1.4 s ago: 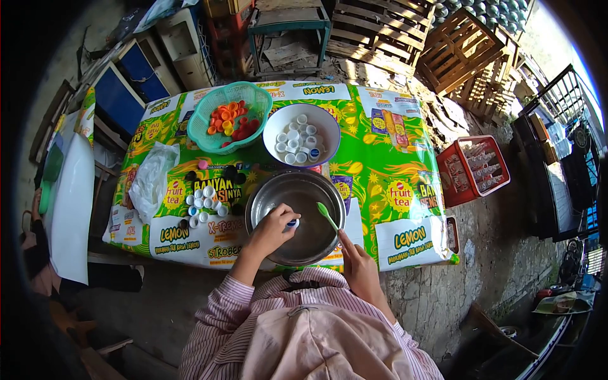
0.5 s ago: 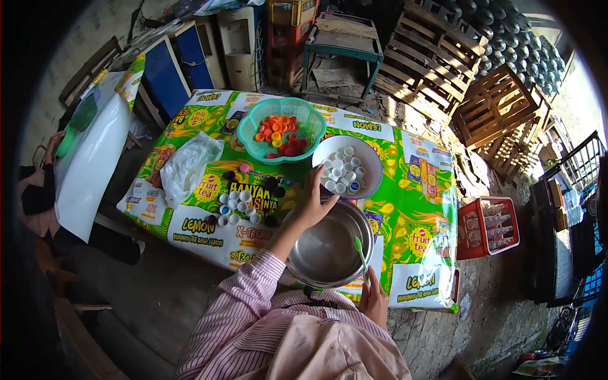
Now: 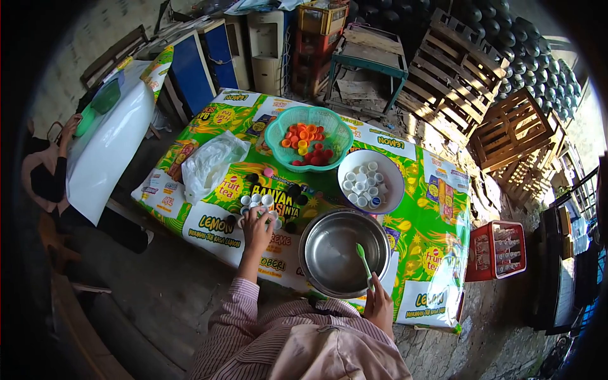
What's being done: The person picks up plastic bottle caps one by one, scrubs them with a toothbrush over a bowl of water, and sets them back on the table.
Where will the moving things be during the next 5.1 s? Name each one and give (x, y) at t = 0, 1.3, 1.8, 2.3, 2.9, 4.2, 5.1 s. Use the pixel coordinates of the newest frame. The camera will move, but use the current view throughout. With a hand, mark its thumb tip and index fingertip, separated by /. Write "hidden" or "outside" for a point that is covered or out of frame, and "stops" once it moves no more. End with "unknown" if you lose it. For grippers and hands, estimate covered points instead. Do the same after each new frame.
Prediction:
green toothbrush: (365, 262) (389, 271) (377, 268) (365, 263) (363, 263) (370, 262) (370, 259)
white bottle cap with blue top: (271, 216) (351, 257) (355, 256) (356, 251) stops
left hand: (273, 223)/(271, 218) (347, 263)/(364, 238) (353, 263)/(351, 222) (355, 258)/(347, 221) (347, 247)/(356, 248) (351, 254)/(351, 245) (351, 255)/(337, 209)
right hand: (370, 292)/(375, 273) (388, 301)/(396, 285) (377, 297)/(385, 278) (371, 294)/(374, 275) (364, 294)/(371, 273) (373, 292)/(378, 272) (373, 289)/(379, 269)

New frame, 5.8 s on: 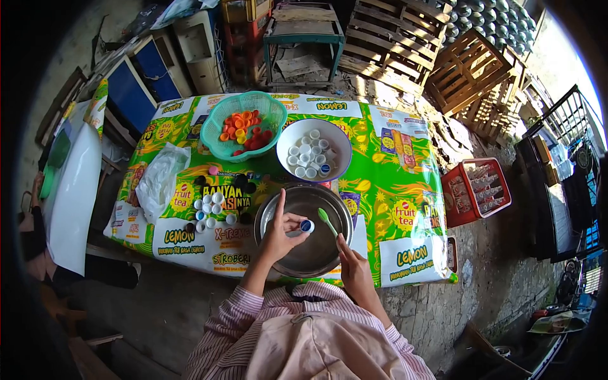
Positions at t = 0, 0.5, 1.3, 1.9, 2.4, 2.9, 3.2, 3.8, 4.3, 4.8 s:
green toothbrush: (330, 225) (323, 225) (314, 235) (319, 234) (316, 234) (318, 234) (317, 233) (319, 228) (332, 225) (334, 234)
white bottle cap with blue top: (307, 226) (309, 227) (304, 223) (303, 219) (303, 222) (302, 224) (302, 224) (305, 214) (301, 215) (310, 228)
left hand: (306, 233)/(279, 189) (306, 235)/(308, 220) (296, 217)/(304, 220) (294, 214)/(311, 215) (295, 217)/(307, 223) (294, 217)/(304, 224) (295, 217)/(306, 224) (301, 213)/(309, 211) (292, 212)/(307, 206) (309, 236)/(311, 222)
right hand: (340, 257)/(340, 234) (334, 259)/(332, 237) (331, 268)/(328, 245) (333, 265)/(332, 244) (336, 263)/(332, 241) (337, 263)/(332, 241) (337, 262)/(332, 242) (335, 259)/(331, 238) (345, 264)/(344, 238) (349, 268)/(346, 246)

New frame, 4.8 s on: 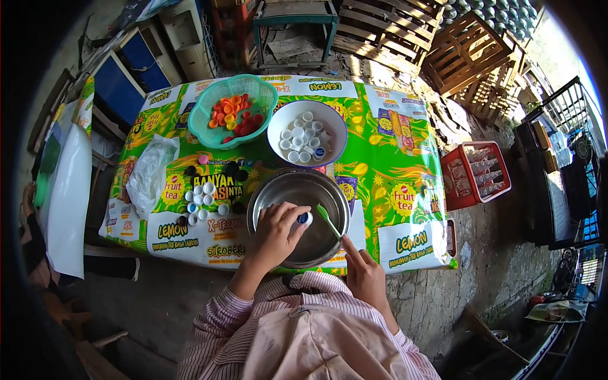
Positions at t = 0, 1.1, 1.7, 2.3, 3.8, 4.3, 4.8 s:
green toothbrush: (330, 223) (335, 221) (338, 224) (357, 237) (311, 232) stops
white bottle cap with blue top: (223, 209) hidden (221, 206) (308, 217) (298, 221) (293, 223) (293, 220)
left hand: (303, 226)/(305, 211) (229, 206)/(223, 187) (228, 213)/(221, 201) (308, 224)/(310, 213) (299, 229)/(286, 187) (295, 231)/(276, 189) (295, 229)/(274, 192)
right hand: (347, 259)/(343, 236) (349, 251)/(348, 231) (349, 254)/(349, 233) (364, 269)/(368, 249) (330, 259)/(326, 239) stops

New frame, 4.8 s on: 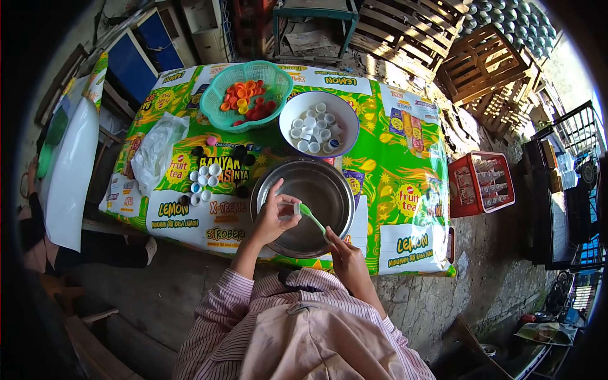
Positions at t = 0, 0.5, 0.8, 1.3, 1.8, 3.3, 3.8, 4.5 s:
green toothbrush: (314, 219) (320, 219) (314, 221) (316, 219) (325, 213) (312, 215) (306, 217) (325, 212)
white bottle cap with blue top: (297, 208) (301, 206) (304, 207) (301, 207) (307, 200) (297, 207) stops
left hand: (298, 218)/(280, 179) (303, 216)/(290, 177) (304, 217)/(287, 173) (305, 217)/(285, 169) (307, 212)/(297, 176) (292, 201)/(300, 202) (291, 189)/(294, 210) (295, 188)/(292, 214)
right hand: (331, 249)/(329, 227) (334, 249)/(334, 227) (332, 250)/(331, 227) (331, 249)/(330, 227) (338, 245)/(339, 223) (332, 246)/(327, 226) (333, 246)/(324, 224) (346, 245)/(340, 222)

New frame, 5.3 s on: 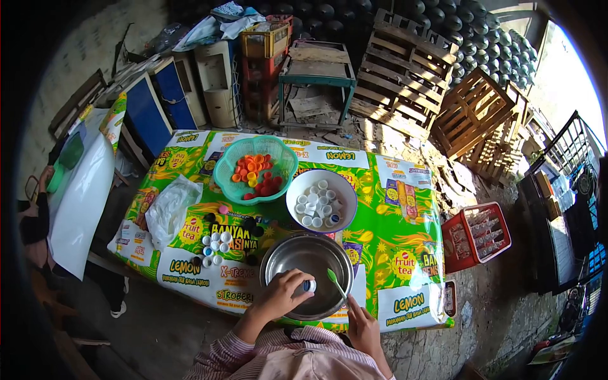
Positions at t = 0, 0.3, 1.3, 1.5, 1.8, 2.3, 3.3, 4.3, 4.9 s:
green toothbrush: (338, 286) (335, 284) (332, 270) (331, 274) (322, 277) (309, 278) (344, 286) (325, 291) (313, 291)
white bottle cap: hidden hidden hidden hidden hidden (218, 243) (317, 275) (311, 282) (303, 280)
left hand: (310, 295)/(311, 281) (307, 290)/(307, 277) (230, 242)/(225, 236) (230, 243)/(227, 238) (237, 248)/(230, 246) (227, 236)/(223, 237) (314, 280)/(322, 256) (312, 289)/(297, 248) (304, 289)/(284, 247)
right hand: (348, 314)/(349, 296) (344, 312)/(346, 293) (347, 297)/(346, 279) (344, 300)/(342, 283) (337, 301)/(334, 284) (325, 302)/(321, 284) (352, 314)/(354, 297) (340, 316)/(339, 298) (330, 315)/(326, 298)

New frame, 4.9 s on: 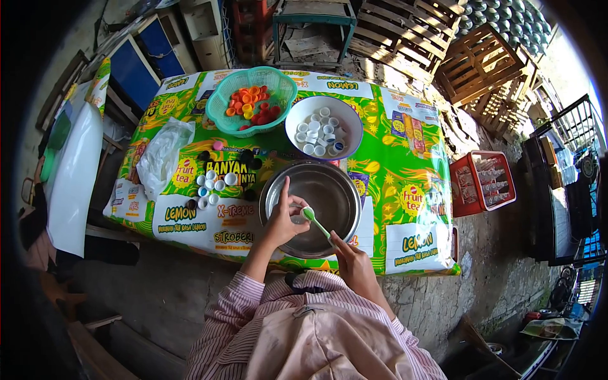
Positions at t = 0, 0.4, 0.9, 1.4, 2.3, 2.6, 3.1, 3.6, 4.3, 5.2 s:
green toothbrush: (318, 224) (331, 218) (328, 217) (324, 221) (332, 221) (333, 219) (328, 219) (344, 210) (330, 218) (333, 213)
white bottle cap: (307, 213) (311, 208) (313, 206) (309, 210) (314, 210) (313, 209) (312, 210) (315, 204) (318, 205) (314, 196)
left hand: (308, 223)/(285, 176) (309, 216)/(310, 203) (306, 201)/(317, 204) (305, 197)/(306, 218) (318, 198)/(306, 217) (317, 192)/(312, 214) (315, 194)/(311, 219) (317, 190)/(313, 214) (319, 214)/(318, 201) (307, 196)/(317, 186)
right hand: (337, 251)/(333, 232) (343, 248)/(345, 226) (343, 248)/(343, 226) (345, 250)/(340, 226) (359, 250)/(349, 227) (357, 245)/(350, 225) (354, 245)/(345, 223) (360, 242)/(359, 223) (345, 245)/(344, 224) (351, 248)/(350, 224)

